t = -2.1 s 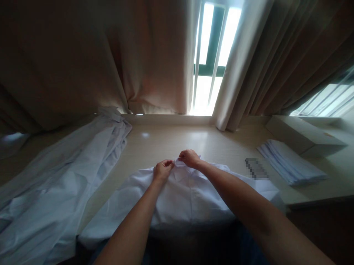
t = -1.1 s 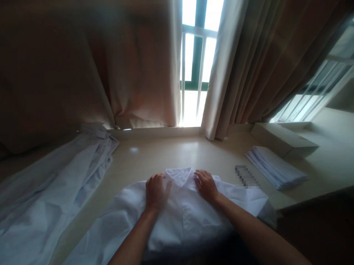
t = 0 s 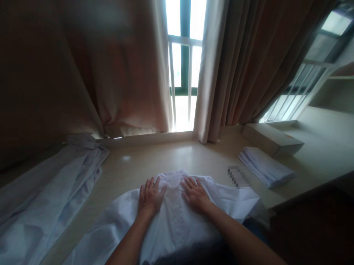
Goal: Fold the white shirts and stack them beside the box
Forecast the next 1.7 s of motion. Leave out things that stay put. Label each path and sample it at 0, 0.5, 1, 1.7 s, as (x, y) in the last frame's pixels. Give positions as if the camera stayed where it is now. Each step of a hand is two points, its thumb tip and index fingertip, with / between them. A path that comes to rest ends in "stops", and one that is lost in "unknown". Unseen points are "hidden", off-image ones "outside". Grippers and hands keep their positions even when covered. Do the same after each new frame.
white collared shirt: (175, 215) (179, 220) (182, 217) (183, 218)
left hand: (165, 187)/(159, 178) (174, 189)/(174, 182) (176, 187)/(176, 183) (176, 186)/(172, 180)
right hand: (183, 194)/(182, 183) (184, 194)/(184, 187) (194, 181)/(193, 178) (191, 188)/(187, 184)

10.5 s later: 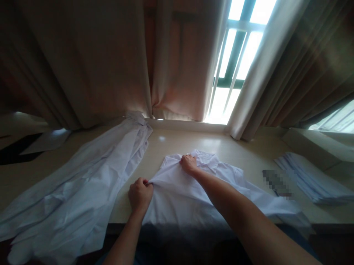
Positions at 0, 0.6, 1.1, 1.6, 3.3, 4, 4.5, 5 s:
white collared shirt: (196, 195) (205, 196) (207, 194) (208, 194) (209, 190) (202, 194) (197, 193) (199, 190)
left hand: (149, 183)/(148, 183) (202, 198)/(203, 188) (214, 201)/(209, 189) (225, 187)/(225, 176) (173, 168)/(169, 170) (167, 188)/(167, 184) (159, 185)/(159, 185) (160, 187)/(164, 181)
right hand: (181, 161)/(182, 161) (276, 198)/(277, 190) (298, 202)/(304, 201) (302, 225)/(298, 225) (221, 189)/(221, 182) unknown

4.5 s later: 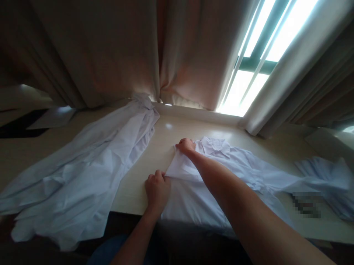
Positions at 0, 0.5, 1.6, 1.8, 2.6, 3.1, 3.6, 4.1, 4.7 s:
white collared shirt: (205, 190) (207, 188) (206, 188) (207, 188) (209, 187) (207, 186) (207, 186) (205, 187) (214, 186)
left hand: (163, 177)/(163, 176) (166, 179)/(170, 173) (164, 179)/(166, 177) (162, 178)/(164, 177) (181, 181)/(173, 167) stops
right hand: (177, 145)/(178, 146) (175, 145)/(180, 148) (174, 148)/(173, 144) (175, 141)/(175, 136) (176, 155)/(175, 146) (181, 147)/(177, 145) (177, 145)/(182, 143) (169, 160)/(168, 149) (226, 182)/(224, 169)

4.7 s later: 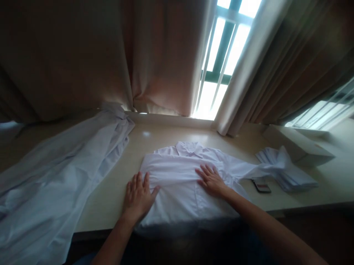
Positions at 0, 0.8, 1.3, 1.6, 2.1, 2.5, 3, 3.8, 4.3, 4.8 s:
white collared shirt: (188, 185) (196, 184) (195, 184) (195, 184) (198, 182) stops
left hand: (158, 187)/(147, 173) (161, 186)/(157, 173) (161, 186)/(158, 174) (163, 185)/(157, 171) (227, 176)/(227, 168) (226, 173)/(226, 173) (221, 172)/(222, 173) stops
right hand: (199, 180)/(196, 169) (231, 180)/(231, 175) (231, 175)/(231, 173) (229, 177)/(227, 178) (231, 178)/(232, 168) (233, 176)/(233, 165) (229, 176)/(227, 170) (227, 174)/(226, 172) (228, 174)/(225, 169) (226, 171)/(225, 174)

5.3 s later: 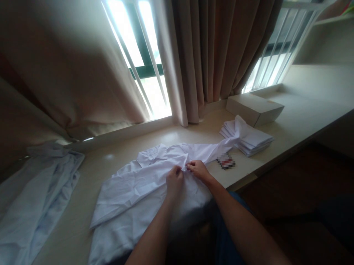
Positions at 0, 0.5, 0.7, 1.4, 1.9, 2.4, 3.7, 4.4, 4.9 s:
right hand: (189, 166)/(186, 169) (186, 167)/(186, 170) (186, 165)/(185, 167) (187, 164)/(187, 164) (190, 159)/(190, 165) (191, 162)/(190, 162) (188, 164)/(189, 169) (191, 161)/(189, 165) (190, 160)/(193, 161)

